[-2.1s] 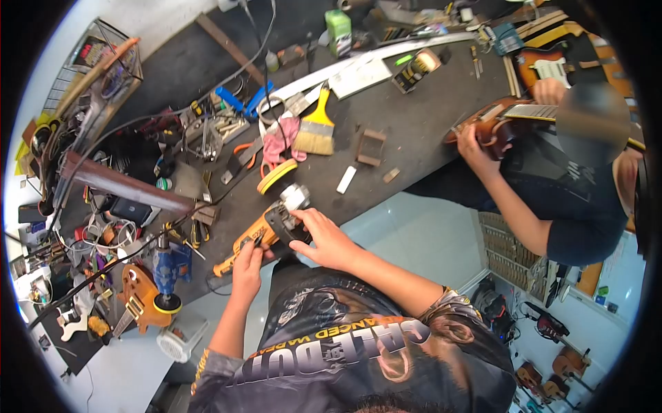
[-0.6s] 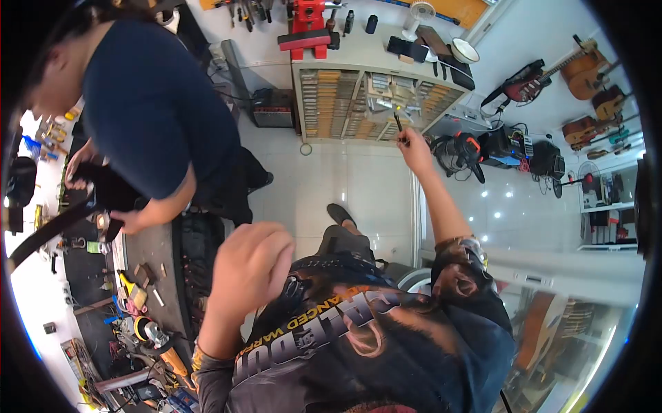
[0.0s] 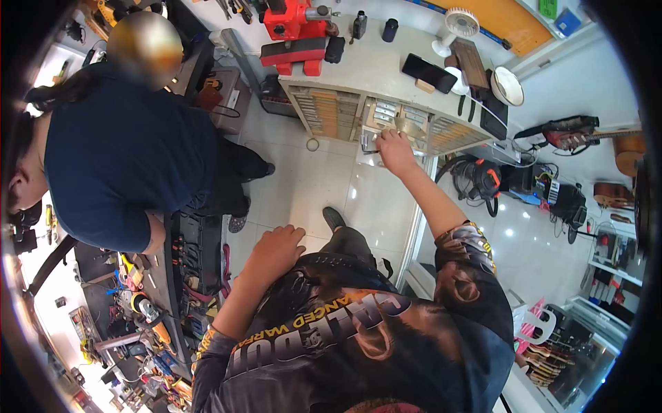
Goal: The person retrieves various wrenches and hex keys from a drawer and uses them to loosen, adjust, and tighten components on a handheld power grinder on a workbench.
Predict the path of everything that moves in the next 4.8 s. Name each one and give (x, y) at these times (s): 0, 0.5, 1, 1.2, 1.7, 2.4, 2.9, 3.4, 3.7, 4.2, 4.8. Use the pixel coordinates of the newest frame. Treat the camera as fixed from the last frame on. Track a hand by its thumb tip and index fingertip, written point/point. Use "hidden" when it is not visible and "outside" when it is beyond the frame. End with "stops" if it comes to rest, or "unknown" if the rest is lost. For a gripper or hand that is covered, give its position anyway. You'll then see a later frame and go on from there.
black hex key: hidden (385, 137) (199, 304) (183, 342) (133, 355) (123, 331) (127, 325) (126, 323) (126, 323) (131, 325) (121, 341)
left hand: (301, 250)/(300, 236) (302, 245)/(299, 231) (203, 300)/(200, 294) (188, 337)/(187, 334) (137, 355)/(137, 355) (131, 331)/(130, 331) (137, 329)/(134, 325) (137, 329)/(134, 325) (138, 329)/(135, 325) (138, 326)/(142, 329) (125, 342)/(129, 343)
right hand: (384, 149)/(380, 148) (393, 140)/(396, 142) (223, 285)/(223, 283) (199, 323)/(200, 320) (175, 330)/(175, 328) (156, 311)/(156, 310) (152, 313)/(152, 312) (148, 316)/(148, 315) (147, 316)/(147, 314) (144, 319)/(144, 318) (127, 339)/(128, 337)

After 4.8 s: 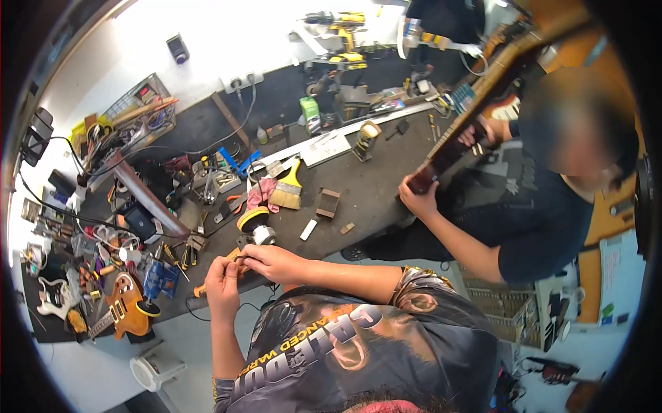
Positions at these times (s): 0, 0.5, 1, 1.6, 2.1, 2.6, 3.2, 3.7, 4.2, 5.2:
black hex key: (239, 258) (410, 327) (526, 338) (534, 326) (534, 326) (534, 326) (534, 326) (534, 326) hidden hidden
small silver socket wrench: hidden hidden hidden hidden hidden hidden (533, 319) (538, 334) (491, 336) (254, 238)
left hand: (233, 263)/(236, 270) (347, 345)/(348, 334) (424, 344)/(425, 333) (487, 340)/(488, 331) (531, 333)/(533, 327) (522, 329)/(520, 330) (521, 325)/(520, 327) (527, 323)/(530, 320) (476, 347)/(473, 342) (252, 321)/(254, 318)
right hand: (245, 264)/(243, 259) (402, 326)/(400, 324) (519, 338)/(521, 338) (525, 325)/(528, 323) (526, 336)/(529, 331) (527, 324)/(528, 320) (532, 320)/(534, 318) (537, 334)/(540, 335) (488, 340)/(491, 336) (257, 243)/(259, 237)

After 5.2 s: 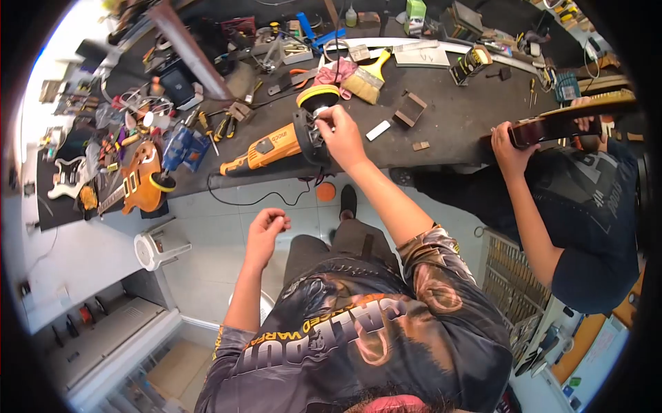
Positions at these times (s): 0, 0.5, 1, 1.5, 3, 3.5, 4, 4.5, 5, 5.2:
small silver socket wrench: (317, 117) (310, 115) (306, 116) (311, 126) (308, 119) (324, 136) hidden hidden hidden hidden
left hand: (281, 218)/(283, 214) (278, 137)/(283, 137) (296, 125)/(303, 128) (295, 128)/(300, 132) (299, 126)/(303, 127) (297, 128)/(302, 127) (272, 140)/(275, 141) (428, 277)/(430, 274) (505, 340)/(507, 336) (518, 340)/(519, 337)
right hand: (318, 123)/(324, 117) (313, 126)/(314, 117) (319, 126)/(312, 114) (324, 139)/(319, 125) (321, 138)/(315, 122) (333, 145)/(328, 136) (407, 248)/(407, 244) (470, 336)/(471, 334) (518, 341)/(521, 337) (519, 343)/(522, 341)

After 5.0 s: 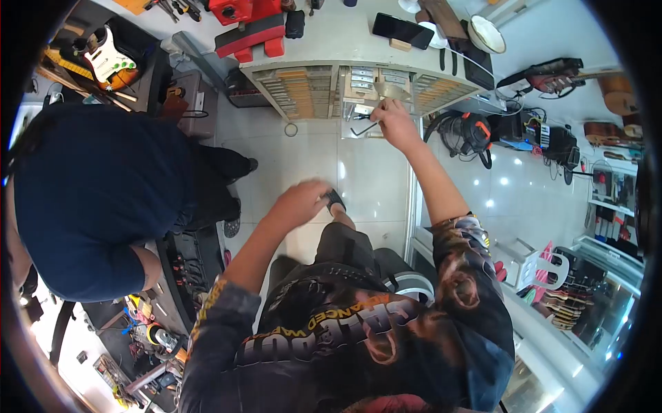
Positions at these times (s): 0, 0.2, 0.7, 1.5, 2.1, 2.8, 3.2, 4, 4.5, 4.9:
small silver socket wrench: hidden hidden hidden hidden hidden hidden hidden (192, 383) (177, 369) (166, 358)
long dark steel hex key: hidden hidden hidden hidden hidden hidden hidden (191, 397) (169, 360) (164, 358)
left hand: (326, 204)/(327, 192) (348, 157)/(348, 148) (312, 229)/(308, 229) (303, 259)/(301, 256) (368, 98)/(378, 94) (366, 119)/(366, 109) (321, 174)/(317, 154) (196, 403)/(194, 400) (166, 363)/(167, 363) (163, 362)/(164, 361)
right hand: (384, 122)/(375, 118) (381, 128)/(376, 121) (380, 129)/(380, 129) (387, 134)/(379, 140) (378, 152)/(372, 162) (392, 109)/(390, 105) (355, 145)/(354, 141) (193, 383)/(194, 381) (163, 348)/(161, 348) (159, 350)/(158, 349)

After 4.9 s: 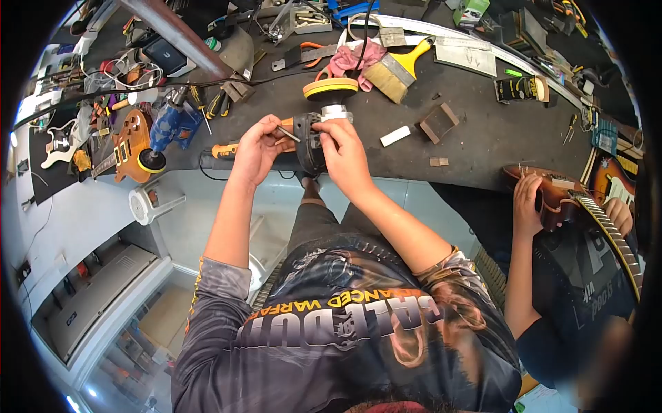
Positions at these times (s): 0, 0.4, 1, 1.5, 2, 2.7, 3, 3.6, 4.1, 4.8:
small silver socket wrench: (321, 178) (317, 125) (310, 110) (302, 121) (309, 123) (360, 127) (347, 149) (349, 146) (317, 126) (324, 133)
long dark steel hex key: (289, 134) (295, 130) (254, 137) (249, 141) (260, 139) (280, 135) (288, 128) (288, 129) (289, 129) (283, 125)
left hand: (270, 123)/(276, 128) (276, 121)/(280, 128) (226, 148)/(237, 145) (217, 155)/(229, 155) (223, 152)/(235, 154) (271, 139)/(274, 140) (283, 132)/(282, 131) (277, 135)/(283, 128) (287, 134)/(284, 134) (269, 129)/(266, 126)
right hand: (323, 136)/(319, 127) (317, 131)/(324, 126) (314, 113)/(310, 98) (303, 123)/(305, 110) (308, 128)/(317, 111) (361, 126)/(363, 118) (346, 151)/(347, 143) (346, 152)/(346, 142) (331, 150)/(317, 128) (337, 153)/(328, 132)

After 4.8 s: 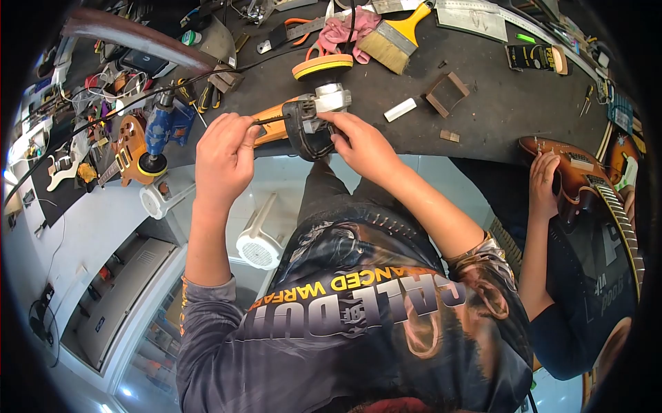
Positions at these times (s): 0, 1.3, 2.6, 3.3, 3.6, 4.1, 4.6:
small silver socket wrench: (319, 118) (310, 114) (371, 136) hidden hidden hidden hidden
long dark steel hex key: (269, 121) (285, 111) hidden hidden hidden hidden hidden
left hand: (254, 129)/(250, 126) (276, 122)/(277, 119) (234, 134)/(229, 124) (350, 219)/(352, 204) (384, 234)/(388, 224) (479, 292)/(482, 284) (469, 286)/(470, 278)
right hand: (336, 138)/(323, 116) (327, 136)/(312, 112) (369, 139)/(361, 128) (434, 253)/(432, 245) (463, 305)/(461, 304) (482, 316)/(480, 312) (485, 318)/(485, 314)

